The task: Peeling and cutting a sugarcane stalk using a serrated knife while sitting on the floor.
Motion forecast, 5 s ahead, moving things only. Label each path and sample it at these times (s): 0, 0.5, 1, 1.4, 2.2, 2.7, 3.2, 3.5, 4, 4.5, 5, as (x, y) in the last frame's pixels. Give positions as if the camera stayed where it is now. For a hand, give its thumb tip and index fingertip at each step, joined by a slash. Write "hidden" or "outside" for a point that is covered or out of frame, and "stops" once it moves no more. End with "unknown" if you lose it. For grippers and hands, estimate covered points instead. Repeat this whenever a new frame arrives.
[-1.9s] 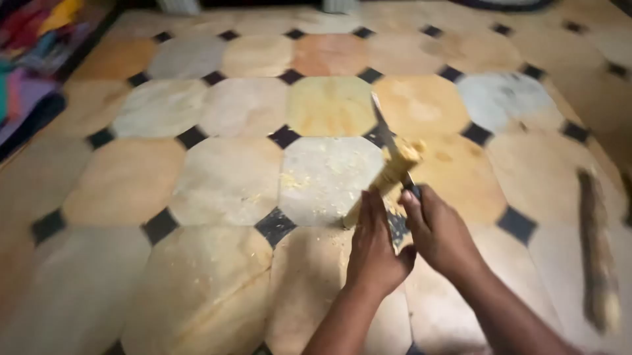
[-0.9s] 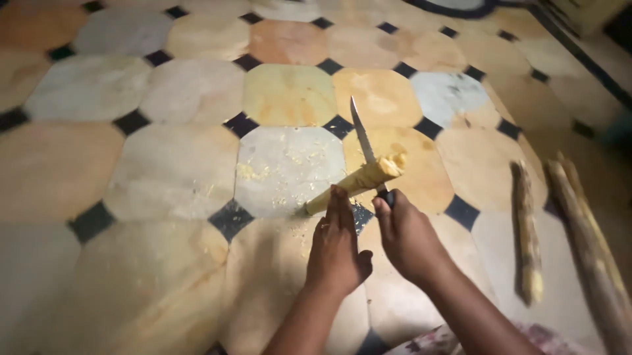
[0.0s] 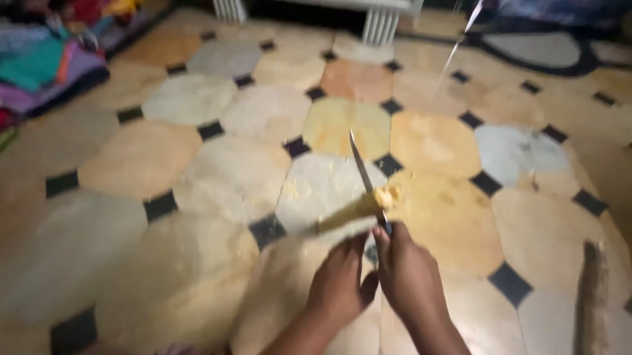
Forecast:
serrated knife with black handle: (368, 185) (414, 179) (386, 182) (376, 194) (354, 197) (344, 199) (354, 192) (358, 195) (353, 187) (363, 199) (354, 204)
short yellowish sugarcane piece: (357, 210) (399, 210) (377, 207) (356, 220) (360, 218) (352, 219) (360, 213) (365, 216) (359, 207) (367, 216) (363, 225)
left hand: (374, 277)/(362, 228) (379, 280)/(352, 210) (395, 287)/(354, 210) (370, 283)/(337, 216) (354, 235)/(346, 212) (351, 229)/(339, 209) (357, 229)/(349, 205) (355, 235)/(357, 215) (362, 246)/(341, 196) (366, 246)/(356, 200) (350, 235)/(348, 214)
right hand: (378, 232)/(388, 236) (423, 252)/(430, 238) (389, 239)/(400, 244) (379, 238)/(389, 245) (359, 243)/(374, 254) (354, 242)/(369, 253) (362, 235)/(377, 248) (358, 246)/(383, 245) (366, 243)/(374, 237) (371, 248)/(383, 253) (358, 252)/(368, 242)

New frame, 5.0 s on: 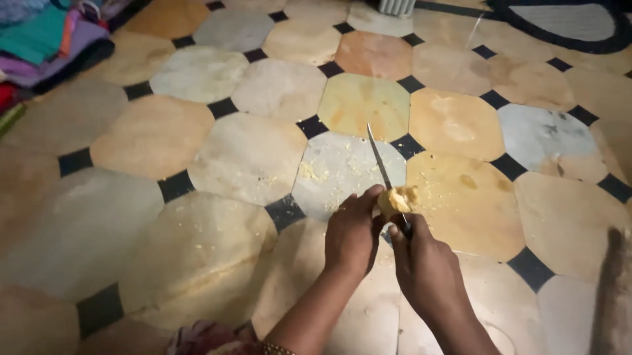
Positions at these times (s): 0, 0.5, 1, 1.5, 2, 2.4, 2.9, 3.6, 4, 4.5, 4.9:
serrated knife with black handle: (387, 180) (387, 178) (388, 176) (399, 169) (404, 177) (407, 159) (405, 162) (433, 148) (422, 168) (475, 134) (409, 173)
short yellowish sugarcane piece: (393, 203) (393, 200) (395, 198) (407, 189) (406, 200) (415, 189) (416, 192) (435, 179) (414, 191) (458, 167) (389, 201)
left hand: (379, 213)/(377, 190) (382, 210)/(379, 186) (385, 209)/(381, 185) (395, 208)/(390, 180) (396, 222)/(388, 190) (397, 194)/(393, 159) (396, 204)/(392, 171) (399, 193)/(386, 159) (398, 222)/(388, 190) (431, 226)/(419, 161) (406, 265)/(371, 212)
right hand: (391, 231)/(400, 220) (392, 221)/(403, 226) (394, 218)/(406, 227) (405, 214)/(419, 218) (408, 224)/(424, 235) (422, 228)/(424, 224) (427, 227)/(425, 232) (442, 230)/(446, 212) (422, 218)/(435, 226) (472, 215)/(463, 207) (411, 222)/(420, 233)

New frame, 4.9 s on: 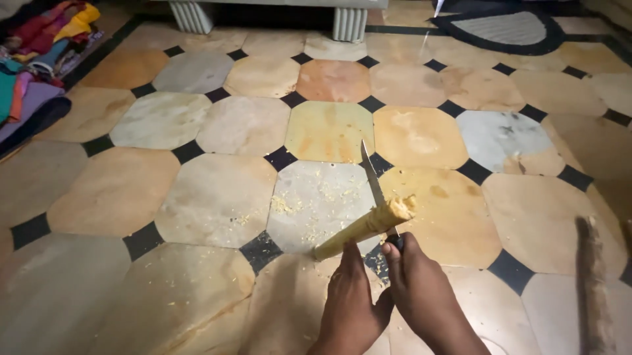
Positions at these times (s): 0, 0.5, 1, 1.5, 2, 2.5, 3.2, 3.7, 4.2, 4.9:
serrated knife with black handle: (379, 197) (380, 201) (484, 146) (401, 174) (398, 185) (385, 193) (354, 206) (435, 163) (378, 195) (491, 125)
short yellowish sugarcane piece: (365, 228) (367, 227) (459, 184) (398, 204) (389, 217) (388, 217) (363, 224) (425, 196) (378, 223) (465, 164)
left hand: (392, 292)/(349, 240) (396, 296)/(353, 240) (379, 254)/(346, 209) (376, 252)/(348, 209) (363, 251)/(340, 213) (382, 276)/(358, 217) (378, 252)/(352, 211) (374, 256)/(347, 214) (385, 276)/(351, 222) (384, 268)/(344, 215)
right hand: (388, 248)/(400, 256) (391, 250)/(398, 254) (474, 239)/(458, 236) (415, 242)/(426, 257) (406, 225)/(420, 251) (398, 239)/(412, 253) (370, 251)/(384, 248) (441, 242)/(440, 238) (389, 249)/(403, 249) (496, 217)/(487, 203)

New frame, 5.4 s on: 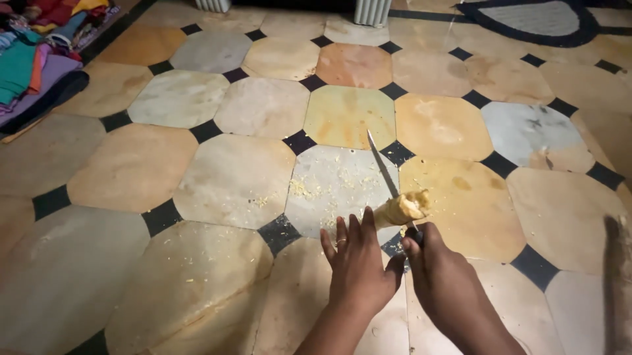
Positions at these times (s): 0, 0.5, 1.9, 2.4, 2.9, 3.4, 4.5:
serrated knife with black handle: (392, 189) (600, 115) (484, 145) (418, 190) (585, 118) (456, 178) (405, 185)
short yellowish sugarcane piece: (397, 212) (503, 159) (461, 175) (410, 216) (503, 160) (438, 210) (397, 211)
left hand: (399, 258)/(361, 209) (398, 257)/(363, 210) (407, 269)/(367, 215) (402, 266)/(362, 210) (401, 264)/(360, 209) (395, 267)/(363, 216) (407, 259)/(370, 209)
right hand: (405, 240)/(417, 235) (565, 214)/(525, 213) (484, 227)/(476, 215) (426, 240)/(440, 237) (495, 237)/(483, 233) (456, 223)/(460, 240) (412, 232)/(414, 236)

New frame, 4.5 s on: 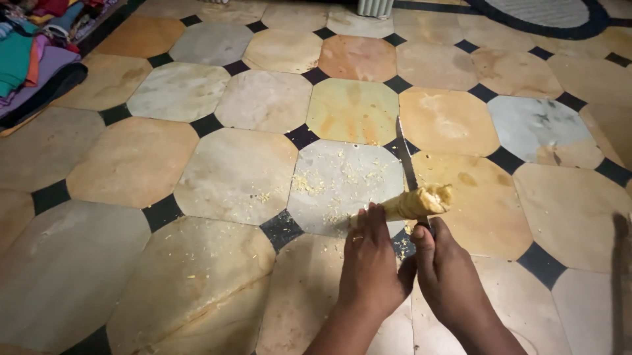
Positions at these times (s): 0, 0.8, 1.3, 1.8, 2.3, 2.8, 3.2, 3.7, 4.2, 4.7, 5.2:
serrated knife with black handle: (412, 180) (484, 147) (430, 178) (552, 126) (423, 183) (413, 190) (410, 195) (427, 176) (430, 175) (433, 174) (424, 180)
short yellowish sugarcane piece: (403, 207) (462, 173) (424, 204) (503, 167) (418, 209) (407, 216) (405, 218) (415, 204) (512, 134) (421, 201) (416, 206)
left hand: (413, 256)/(375, 205) (417, 271)/(383, 210) (413, 273)/(383, 214) (414, 275)/(386, 219) (413, 279)/(381, 225) (422, 282)/(378, 225) (418, 286)/(374, 228) (421, 283)/(387, 218) (414, 268)/(374, 211) (411, 278)/(384, 223) (403, 269)/(393, 233)
right hand: (419, 229)/(420, 232) (504, 220)/(497, 206) (439, 229)/(452, 237) (500, 234)/(492, 221) (434, 230)/(448, 235) (426, 254)/(448, 242) (433, 257)/(445, 247) (449, 237)/(467, 240) (492, 227)/(492, 229) (446, 227)/(456, 237) (439, 230)/(456, 240)

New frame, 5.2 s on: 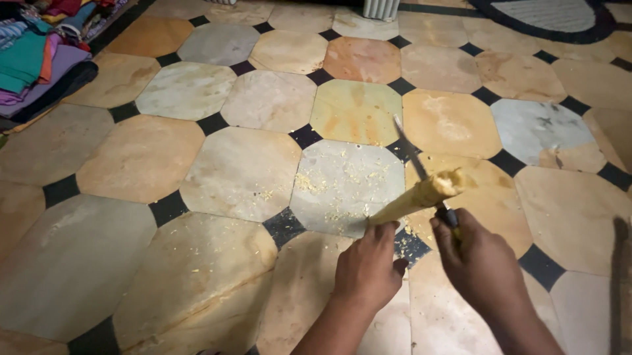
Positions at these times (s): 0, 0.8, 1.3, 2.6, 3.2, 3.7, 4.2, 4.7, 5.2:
serrated knife with black handle: (423, 175) (517, 123) (429, 162) (444, 164) (423, 177) (609, 113) (438, 170) (584, 114) (441, 171)
short yellowish sugarcane piece: (415, 200) (495, 158) (419, 190) (424, 196) (415, 204) (500, 143) (420, 198) (495, 156) (427, 201)
left hand: (402, 262)/(391, 226) (406, 273)/(391, 245) (402, 276)/(388, 250) (408, 282)/(392, 254) (403, 283)/(387, 257) (407, 283)/(389, 256) (403, 288)/(388, 263) (402, 283)/(383, 256) (400, 288)/(380, 259)
right hand: (436, 223)/(453, 233) (510, 202)/(516, 197) (440, 214)/(454, 220) (480, 227)/(486, 215) (435, 226)/(447, 231) (552, 214)/(530, 218) (444, 216)/(455, 230) (512, 207)/(509, 208) (443, 218)/(457, 236)

